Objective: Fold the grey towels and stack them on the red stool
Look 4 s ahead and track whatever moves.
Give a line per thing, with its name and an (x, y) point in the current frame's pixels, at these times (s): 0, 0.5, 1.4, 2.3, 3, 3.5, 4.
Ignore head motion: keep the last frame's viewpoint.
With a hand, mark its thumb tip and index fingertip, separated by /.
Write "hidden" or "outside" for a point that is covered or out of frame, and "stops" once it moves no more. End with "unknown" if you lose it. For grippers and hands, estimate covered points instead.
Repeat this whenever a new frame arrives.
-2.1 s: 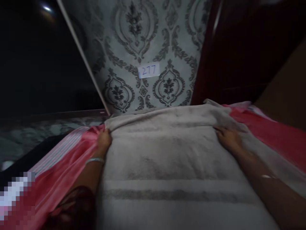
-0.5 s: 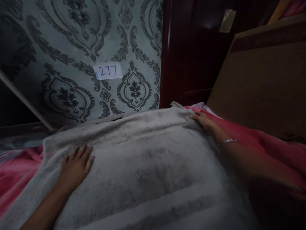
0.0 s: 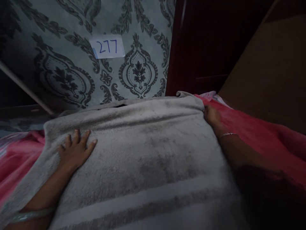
grey towel with a stripe: (141, 153) (142, 154) (143, 183) (144, 187) (133, 187) (146, 204) (153, 207)
left hand: (95, 139)/(88, 132) (107, 149)/(110, 137) outside outside outside outside outside
right hand: (203, 109)/(203, 107) (171, 143)/(167, 133) outside/(204, 217) outside outside/(215, 217) outside unknown

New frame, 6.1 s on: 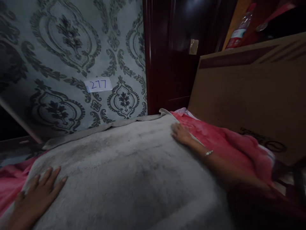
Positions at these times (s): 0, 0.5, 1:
grey towel with a stripe: (122, 176) (122, 173) (123, 194)
right hand: (171, 137)/(170, 130) (208, 149)/(206, 145) (225, 167)/(224, 166)

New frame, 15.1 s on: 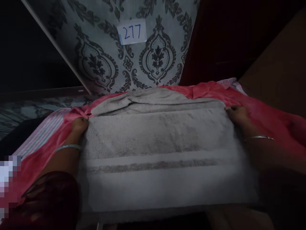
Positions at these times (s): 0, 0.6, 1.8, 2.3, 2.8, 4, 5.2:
grey towel with a stripe: (160, 150) (160, 141) (144, 138) (157, 150) (159, 153) (137, 138) (140, 133)
left hand: (88, 118)/(88, 121) (80, 106)/(77, 106) unknown
right hand: (225, 108)/(224, 109) (229, 95)/(230, 97) (265, 150)/(269, 152) (262, 152)/(267, 161) (269, 163)/(278, 165) (254, 146)/(257, 150) (247, 135)/(248, 136)

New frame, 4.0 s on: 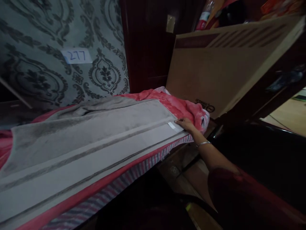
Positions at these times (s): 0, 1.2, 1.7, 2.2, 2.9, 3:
grey towel with a stripe: (98, 144) (102, 139) (101, 139) (112, 139) (116, 140) (117, 139)
right hand: (173, 121)/(176, 123) (170, 117)/(172, 118) (170, 117)/(170, 117) (158, 120)/(157, 120) (144, 116)/(141, 115) (141, 116)/(139, 115)

